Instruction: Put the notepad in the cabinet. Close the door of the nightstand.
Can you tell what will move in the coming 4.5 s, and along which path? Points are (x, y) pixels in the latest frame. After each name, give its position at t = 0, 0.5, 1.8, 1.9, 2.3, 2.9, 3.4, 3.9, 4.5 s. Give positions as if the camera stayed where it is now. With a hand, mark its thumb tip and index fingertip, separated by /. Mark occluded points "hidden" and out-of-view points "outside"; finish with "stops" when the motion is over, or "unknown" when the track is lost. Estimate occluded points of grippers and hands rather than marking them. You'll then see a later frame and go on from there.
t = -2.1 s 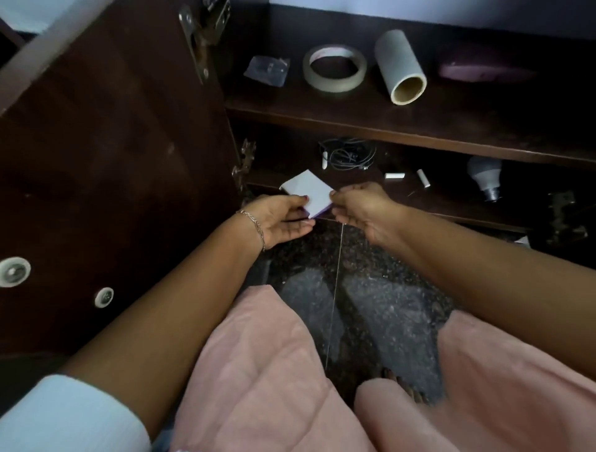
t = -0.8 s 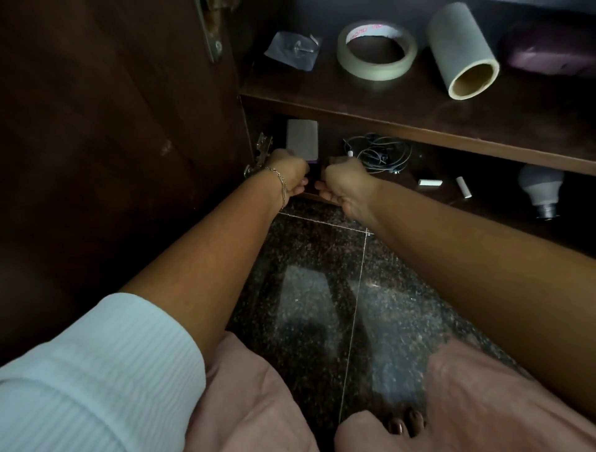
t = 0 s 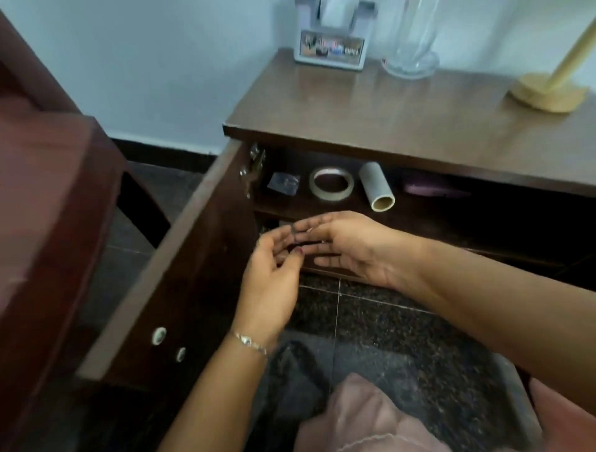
dark brown cabinet door: (191, 275) (214, 224) (300, 225) (299, 220) (308, 215) (303, 216) stops
left hand: (300, 246)/(294, 222) (181, 256)/(156, 203) (379, 199)/(360, 208) (390, 215)/(379, 200) (343, 270)/(349, 212) (345, 242)/(366, 179) (397, 252)/(420, 179) outside outside
right hand: (306, 234)/(293, 228) (206, 226)/(197, 195) (428, 225)/(412, 184) (433, 216)/(422, 191) (443, 189)/(434, 179) (438, 178)/(436, 149) (459, 199)/(462, 163) outside outside

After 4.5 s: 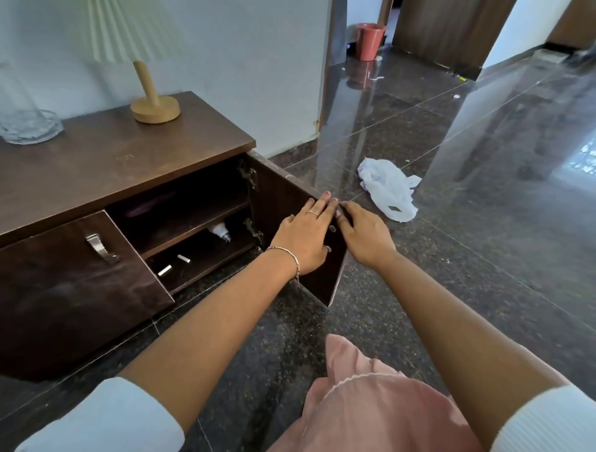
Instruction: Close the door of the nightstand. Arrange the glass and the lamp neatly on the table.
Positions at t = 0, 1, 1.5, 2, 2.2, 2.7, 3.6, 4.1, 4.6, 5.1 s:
dark brown cabinet door: (296, 228) (231, 235) (213, 227) (211, 219) (211, 219) (204, 222) stops
clear drinking glass with glass coaster: (17, 107) (17, 107) (17, 107) (17, 107) (17, 107) (17, 107) (17, 107) (17, 107) (17, 107) (30, 100)
left hand: (323, 245)/(334, 196) (202, 252)/(210, 233) (121, 246)/(128, 221) (109, 211)/(94, 186) (109, 210)/(94, 188) (107, 209)/(93, 190) (82, 206)/(98, 190) (42, 181)/(38, 168) (6, 135)/(10, 126) (11, 140)/(17, 121)
right hand: (338, 211)/(337, 207) (198, 272)/(208, 260) (147, 258)/(155, 230) (132, 245)/(140, 222) (126, 246)/(138, 222) (128, 246)/(139, 219) (96, 213)/(92, 175) (73, 168)/(82, 141) (30, 151)/(57, 109) (30, 147)/(58, 111)

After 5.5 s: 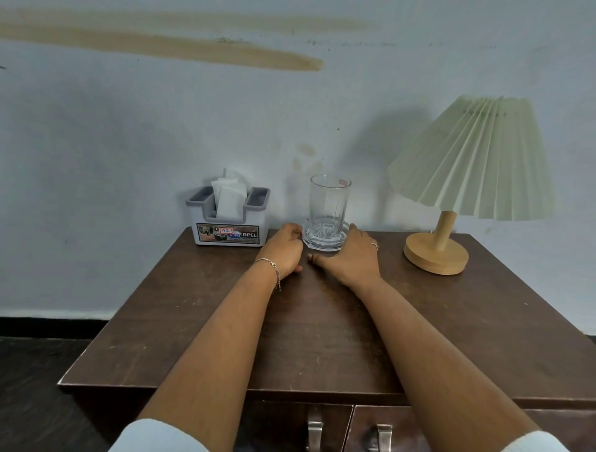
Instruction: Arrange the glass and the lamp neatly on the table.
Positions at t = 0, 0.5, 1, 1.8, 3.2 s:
left hand: (294, 244)/(302, 226) (303, 249)/(301, 228) (411, 293)/(400, 264) (413, 287)/(406, 270) (212, 255)/(208, 237)
right hand: (307, 253)/(343, 228) (315, 261)/(353, 230) (430, 278)/(470, 253) (421, 262)/(462, 243) (272, 260)/(274, 225)

